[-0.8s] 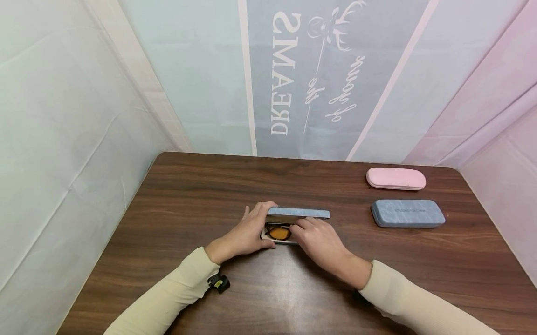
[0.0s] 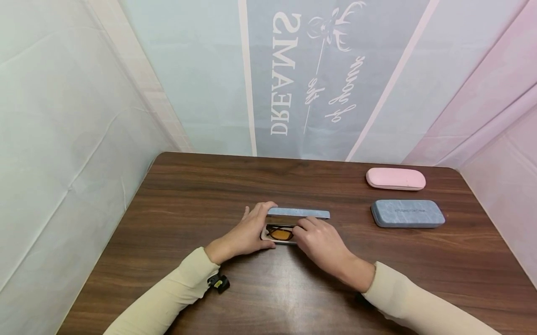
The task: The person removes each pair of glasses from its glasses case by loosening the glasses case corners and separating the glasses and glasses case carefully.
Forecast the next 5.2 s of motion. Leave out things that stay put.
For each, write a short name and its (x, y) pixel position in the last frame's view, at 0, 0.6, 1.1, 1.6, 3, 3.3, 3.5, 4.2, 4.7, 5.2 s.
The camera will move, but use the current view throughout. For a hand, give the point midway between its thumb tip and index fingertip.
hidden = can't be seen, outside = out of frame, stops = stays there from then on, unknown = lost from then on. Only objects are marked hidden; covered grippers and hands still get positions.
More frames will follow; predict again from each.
dark-framed sunglasses with orange lenses: (294, 231) (299, 233) (299, 243) (296, 256) (285, 278) (282, 279) (280, 279) (275, 281) (273, 282) (269, 286)
right hand: (299, 239) (303, 239) (307, 247) (303, 258) (291, 281) (288, 282) (286, 282) (279, 283) (276, 285) (273, 290)

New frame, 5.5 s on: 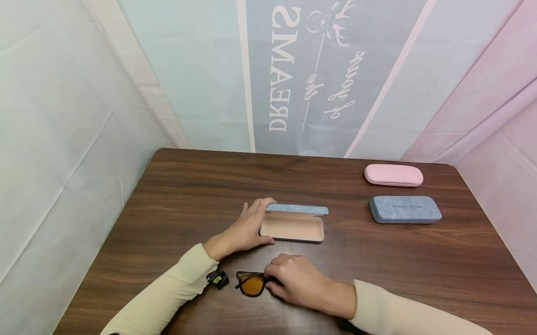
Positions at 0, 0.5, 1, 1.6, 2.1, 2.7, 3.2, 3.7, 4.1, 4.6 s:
right hand: (270, 286) (271, 284) (271, 283) (268, 283) (269, 281) (269, 275) (269, 274) (274, 264) (280, 251) (287, 238)

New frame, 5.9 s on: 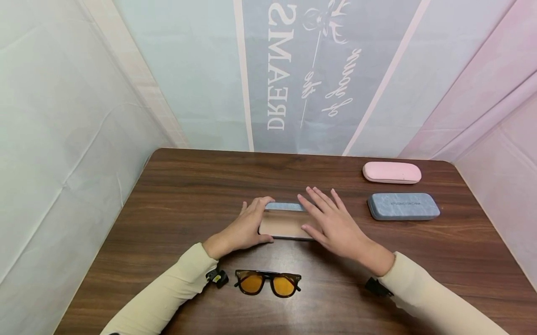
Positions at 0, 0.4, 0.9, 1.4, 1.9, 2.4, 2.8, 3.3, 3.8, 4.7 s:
left hand: (278, 221) (278, 221) (278, 221) (278, 221) (275, 221) (275, 221) (275, 221) (275, 224) (274, 230) (274, 231)
right hand: (304, 212) (308, 210) (313, 205) (316, 204) (314, 205) (313, 208) (313, 210) (313, 215) (313, 237) (311, 228)

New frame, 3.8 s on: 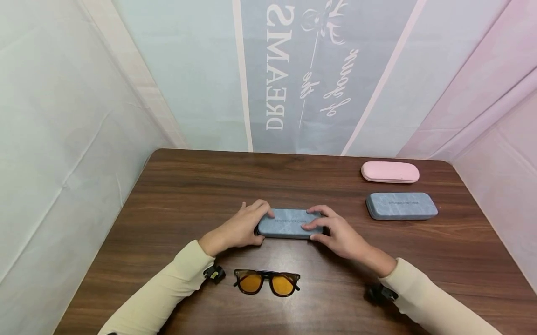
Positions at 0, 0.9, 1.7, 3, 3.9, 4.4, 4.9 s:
blue-gray glasses case: (290, 223) (291, 224) (291, 224) (288, 218) (279, 200) (267, 184) (256, 173)
left hand: (273, 230) (273, 230) (276, 225) (273, 219) (264, 199) (252, 183) (241, 173)
right hand: (311, 236) (309, 228) (313, 224) unknown

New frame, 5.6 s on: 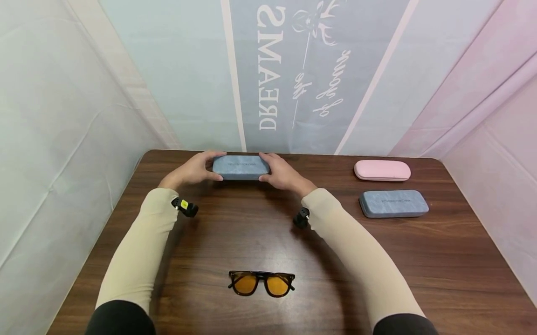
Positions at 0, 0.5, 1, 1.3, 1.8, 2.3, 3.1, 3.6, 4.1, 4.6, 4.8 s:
left hand: (226, 166) (230, 164) (230, 165) (231, 164) (231, 165) (231, 165) (234, 161) (238, 156) (242, 158) (251, 160) (255, 162)

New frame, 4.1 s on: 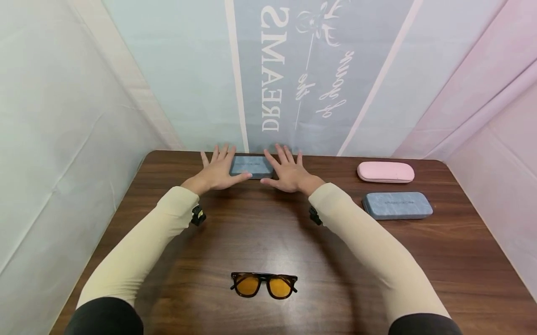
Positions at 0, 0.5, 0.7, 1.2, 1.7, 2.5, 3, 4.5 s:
left hand: (245, 159) (254, 161) (258, 162) (272, 168) (292, 175) (323, 186) (342, 191) (383, 203)

